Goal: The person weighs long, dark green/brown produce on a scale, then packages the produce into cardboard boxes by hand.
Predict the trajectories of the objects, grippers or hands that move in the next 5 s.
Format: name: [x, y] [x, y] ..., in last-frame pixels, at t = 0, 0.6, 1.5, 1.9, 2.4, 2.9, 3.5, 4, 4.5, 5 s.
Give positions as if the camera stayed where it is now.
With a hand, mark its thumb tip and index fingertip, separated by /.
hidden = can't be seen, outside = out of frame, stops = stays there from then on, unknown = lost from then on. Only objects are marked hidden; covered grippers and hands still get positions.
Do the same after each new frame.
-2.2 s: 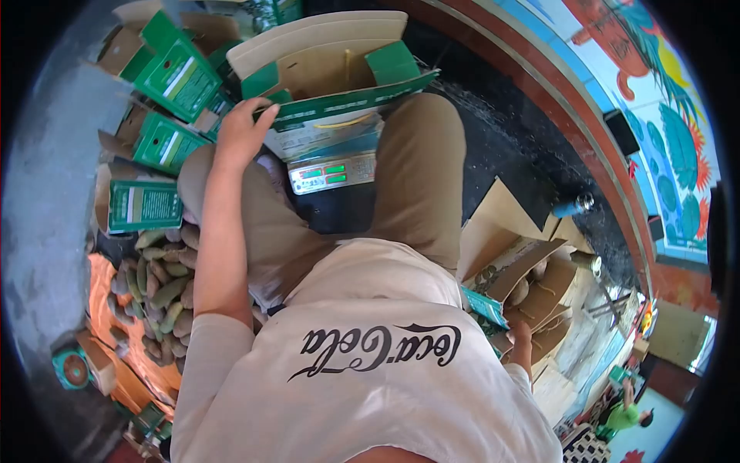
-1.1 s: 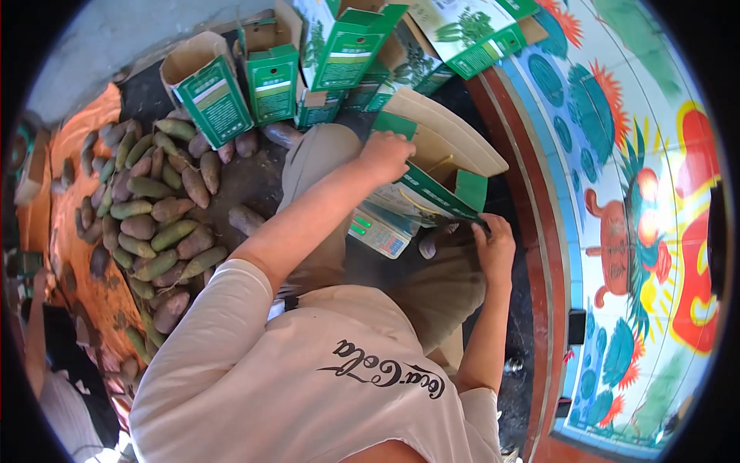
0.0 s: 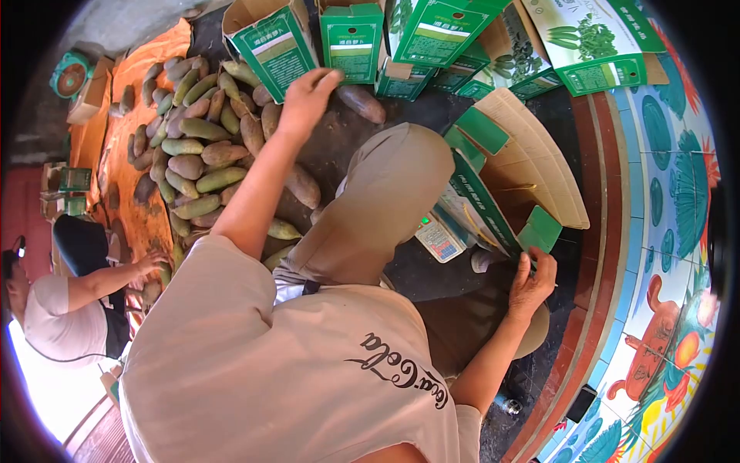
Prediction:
open green cardboard box: [503, 185] [505, 181] [505, 171] [505, 170] [516, 186] [523, 205] [532, 221] [538, 226] [538, 226] [535, 214]
brown radish: [302, 185] [303, 185] [305, 191] [304, 197] [300, 187] [344, 96] [546, 169] [526, 220] [507, 217] hidden
left hand: [336, 75]/[339, 77] [298, 196]/[290, 172] [295, 187]/[299, 169] [293, 213]/[283, 187] [299, 202]/[284, 204] [323, 95]/[316, 96] [520, 140]/[493, 119] [515, 214]/[511, 161] [494, 204]/[496, 184] [495, 165]/[498, 157]
right hand: [525, 251]/[533, 249] [537, 251]/[542, 251] [539, 246]/[536, 246] [540, 244]/[535, 244] [513, 246]/[529, 243] [515, 255]/[527, 255] [525, 263]/[524, 263] stops

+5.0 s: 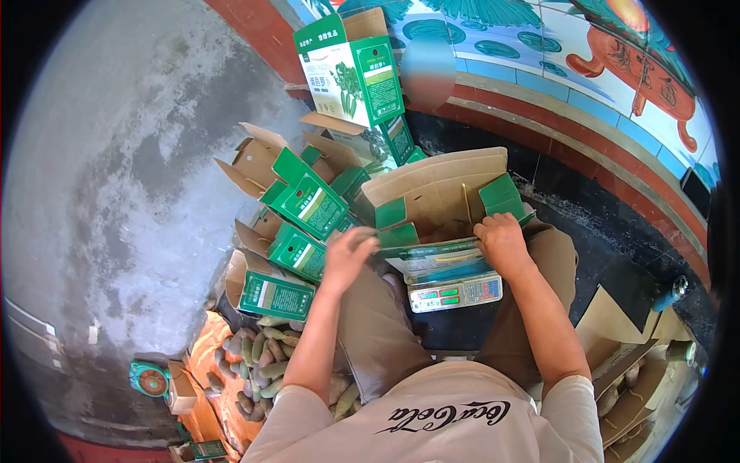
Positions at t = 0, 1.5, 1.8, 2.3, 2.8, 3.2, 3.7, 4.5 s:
large brown radish: hidden hidden hidden [363, 434] [348, 427] [321, 358] [314, 239] [440, 232]
left hand: [372, 241]/[374, 233] [353, 424]/[338, 421] [354, 427]/[338, 424] [356, 430]/[339, 426] [362, 425]/[347, 413] [328, 369]/[315, 368] [321, 266]/[307, 252] [443, 250]/[432, 221]

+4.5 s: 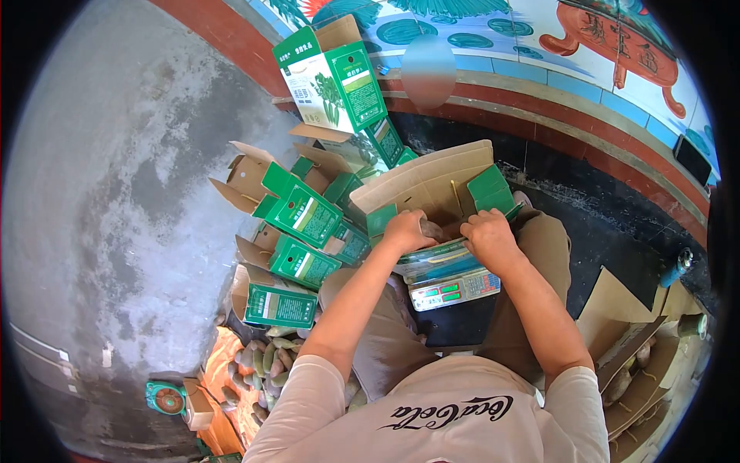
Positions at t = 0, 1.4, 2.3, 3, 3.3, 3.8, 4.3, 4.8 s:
open green cardboard box: [437, 213] [425, 213] [411, 216] [409, 220] [409, 219] [412, 218] [415, 216] [424, 212]
long green radish: hidden hidden hidden hidden hidden [359, 437] [342, 397] [297, 319]
left hand: [434, 247]/[422, 219] [352, 243]/[342, 229] [363, 426]/[357, 425] [362, 436]/[360, 439] [361, 437]/[361, 440] [354, 435]/[356, 437] [327, 403]/[329, 404] [277, 333]/[281, 337]
right hand: [468, 240]/[469, 238] [465, 238]/[467, 232] [440, 247]/[437, 240] [438, 246]/[435, 239] [439, 247]/[437, 240] [439, 247]/[438, 242] [440, 249]/[440, 243] [443, 255]/[443, 247]

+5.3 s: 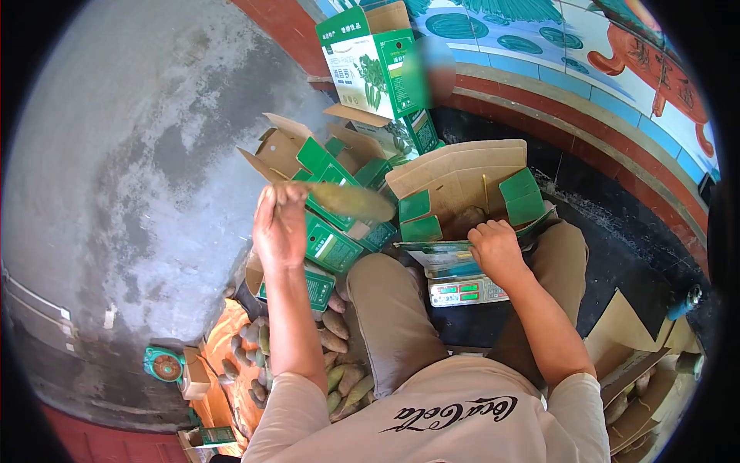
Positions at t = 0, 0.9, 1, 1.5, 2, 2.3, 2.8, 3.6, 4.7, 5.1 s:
open green cardboard box: [462, 207] [464, 205] [463, 206] [453, 210] [446, 214] [444, 216] [442, 216] [447, 215] [461, 207] [464, 204]
long green radish: [350, 201] [459, 228] hidden hidden hidden hidden hidden hidden hidden hidden
plump purplish-brown radish: hidden hidden hidden [351, 424] [351, 424] [344, 427] [347, 426] [370, 399] [435, 209] [488, 213]
left hand: [266, 190]/[277, 205] [435, 207]/[442, 212] [403, 208]/[415, 208] [344, 351]/[340, 350] [366, 420]/[360, 416] [366, 414]/[360, 408] [364, 415]/[361, 414] [356, 389]/[343, 386] [414, 201]/[398, 197] [457, 202]/[436, 188]

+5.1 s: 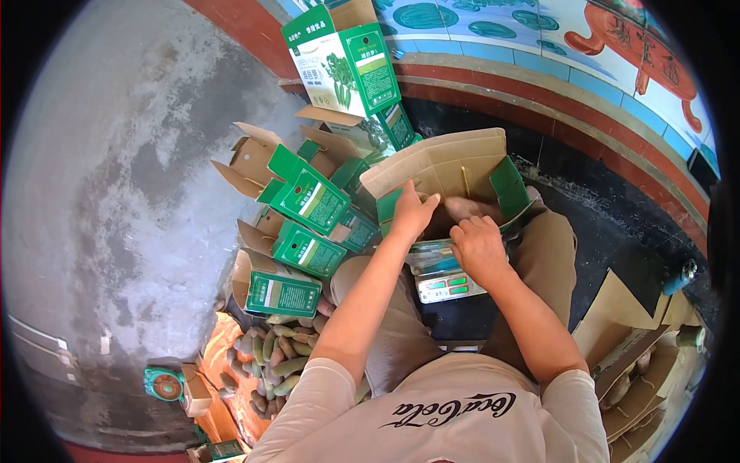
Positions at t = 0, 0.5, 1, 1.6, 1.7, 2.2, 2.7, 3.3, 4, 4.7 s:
open green cardboard box: [443, 200] [439, 206] [430, 210] [425, 215] stops
left hand: [437, 197]/[413, 185] [316, 268]/[312, 261] [356, 404]/[350, 401] [383, 407]/[378, 407] [384, 406]/[380, 406] [386, 406]/[382, 408] [385, 408]/[383, 409] [299, 447]/[297, 447] [367, 399]/[352, 403] [357, 401]/[349, 396]

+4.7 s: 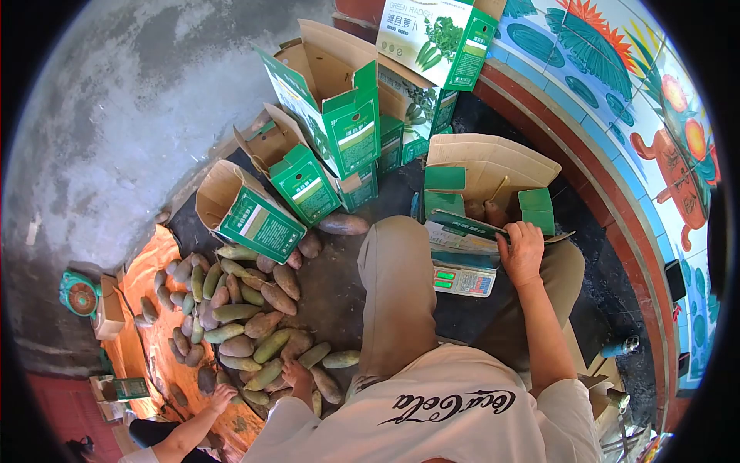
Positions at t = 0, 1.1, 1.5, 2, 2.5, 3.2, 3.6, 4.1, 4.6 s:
open green cardboard box: [486, 200] [491, 201] [499, 201] [508, 205] [512, 204] [505, 204] [496, 205] stops
green radish with thin root: [312, 357] [313, 345] [309, 293] [375, 178] [478, 198] [493, 210] stops
left hand: [304, 370]/[294, 362] [322, 351]/[314, 359] [311, 304]/[305, 308] [387, 201]/[378, 196] [490, 190]/[482, 184] [299, 317]/[291, 316] [319, 386]/[310, 384] [330, 382]/[319, 377] [332, 380]/[319, 371]

